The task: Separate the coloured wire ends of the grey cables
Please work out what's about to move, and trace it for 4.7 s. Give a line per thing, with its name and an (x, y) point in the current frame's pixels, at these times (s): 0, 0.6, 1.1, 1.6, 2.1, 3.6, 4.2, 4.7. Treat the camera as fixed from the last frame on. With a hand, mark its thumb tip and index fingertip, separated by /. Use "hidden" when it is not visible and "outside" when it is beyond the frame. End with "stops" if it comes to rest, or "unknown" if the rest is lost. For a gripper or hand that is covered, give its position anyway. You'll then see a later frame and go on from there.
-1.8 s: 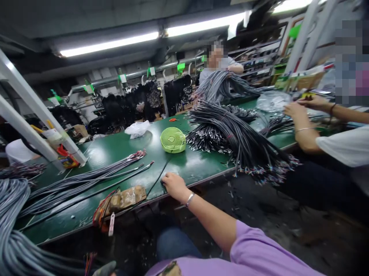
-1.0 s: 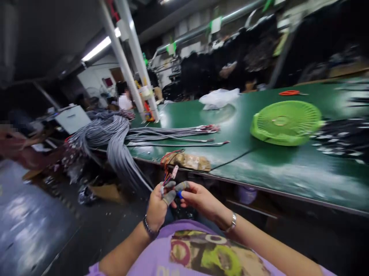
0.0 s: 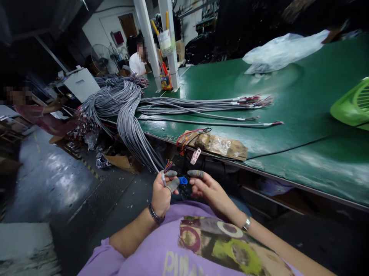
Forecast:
grey cable with coloured wire ends: (157, 170) (159, 172) (159, 174) (160, 175) (163, 174) (166, 175) (165, 175) (168, 177)
left hand: (179, 179)/(173, 175) (182, 183)/(178, 177) (185, 186)/(181, 181) (191, 186)/(186, 179) (194, 190)/(193, 185) (192, 192)/(189, 173) (189, 191)/(190, 171) (195, 200)/(193, 185)
right hand: (193, 181)/(190, 175) (192, 183)/(187, 180) (189, 194)/(185, 180) (188, 193)/(183, 182) (193, 186)/(186, 182) (192, 179)/(179, 182) (189, 182)/(179, 191) (191, 180)/(189, 184)

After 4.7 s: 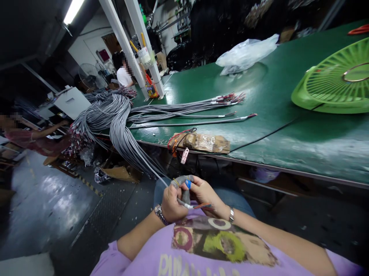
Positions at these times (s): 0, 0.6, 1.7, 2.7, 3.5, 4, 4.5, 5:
grey cable with coloured wire ends: (162, 180) (156, 180) (155, 177) (159, 180) (152, 184) (154, 177) (154, 185) (157, 182)
left hand: (190, 198)/(186, 184) (183, 192)/(181, 174) (182, 184)/(181, 175) (203, 210)/(196, 197) (182, 183)/(184, 189) (187, 187)/(186, 191) (191, 183)/(188, 187) (190, 181)/(189, 189)
right hand: (183, 180)/(183, 184) (189, 185)/(183, 179) (184, 182)/(182, 183) (185, 196)/(179, 188) (186, 182)/(182, 177) (184, 181)/(188, 183) (192, 174)/(191, 174) (188, 176)/(189, 179)

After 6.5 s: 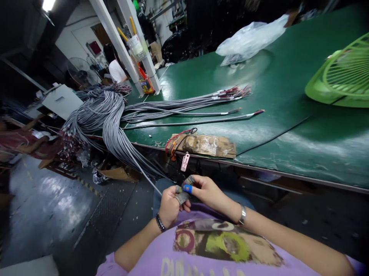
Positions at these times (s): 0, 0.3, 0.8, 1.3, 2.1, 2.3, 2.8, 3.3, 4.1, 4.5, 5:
grey cable with coloured wire ends: (155, 187) (155, 187) (155, 187) (154, 186) (152, 179) stops
left hand: (188, 192)/(187, 198) (187, 190)/(185, 197) (187, 191)/(185, 198) (184, 189)/(182, 196) (182, 185)/(178, 192) (179, 179)/(176, 184) (182, 178)/(179, 180) (182, 181)/(179, 181) (180, 179)/(177, 181) (180, 179)/(178, 182) (179, 179)/(178, 185)
right hand: (183, 187)/(186, 189) (185, 185)/(188, 188) (184, 187)/(188, 189) (186, 187)/(191, 190) (194, 162)/(193, 170) (187, 155)/(182, 165) (187, 155)/(183, 162) (189, 154)/(184, 161) (186, 156)/(180, 160) (190, 153)/(181, 161) (187, 157)/(182, 163)

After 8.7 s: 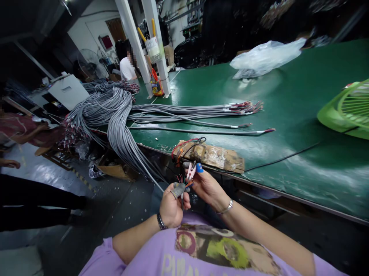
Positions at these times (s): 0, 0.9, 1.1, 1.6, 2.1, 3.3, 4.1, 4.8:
grey cable with coloured wire ends: (158, 185) (160, 189) (162, 191) (159, 188) (157, 186) (154, 187) (158, 184) (157, 185)
left hand: (182, 183)/(181, 188) (190, 198)/(186, 203) (198, 205)/(193, 212) (191, 193)/(188, 198) (187, 194)/(187, 200) (181, 192)/(182, 196) (188, 187)/(186, 191) (186, 189)/(184, 195)
right hand: (197, 163)/(189, 168) (192, 193)/(196, 197) (191, 196)/(197, 200) (197, 192)/(195, 194) (186, 189)/(190, 192) (185, 189)/(188, 192) (197, 164)/(189, 173) (196, 165)/(190, 171)

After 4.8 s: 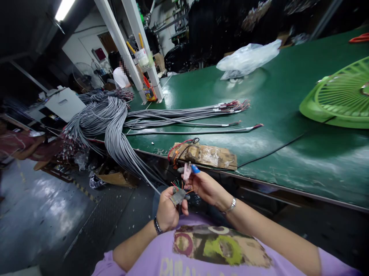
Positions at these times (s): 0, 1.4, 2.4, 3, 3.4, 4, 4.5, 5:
left hand: (183, 190)/(182, 196) (182, 186)/(183, 191) (179, 190)/(180, 194) (180, 186)/(182, 191) (181, 190)/(182, 192) (185, 198)/(185, 204) (182, 193)/(182, 200) (185, 195)/(187, 204)
right hand: (191, 166)/(185, 172) (193, 166)/(185, 173) (192, 165)/(185, 172) (190, 166)/(185, 170) (192, 164)/(185, 169) (185, 192)/(188, 193) (189, 192)/(188, 193) (183, 192)/(187, 195)

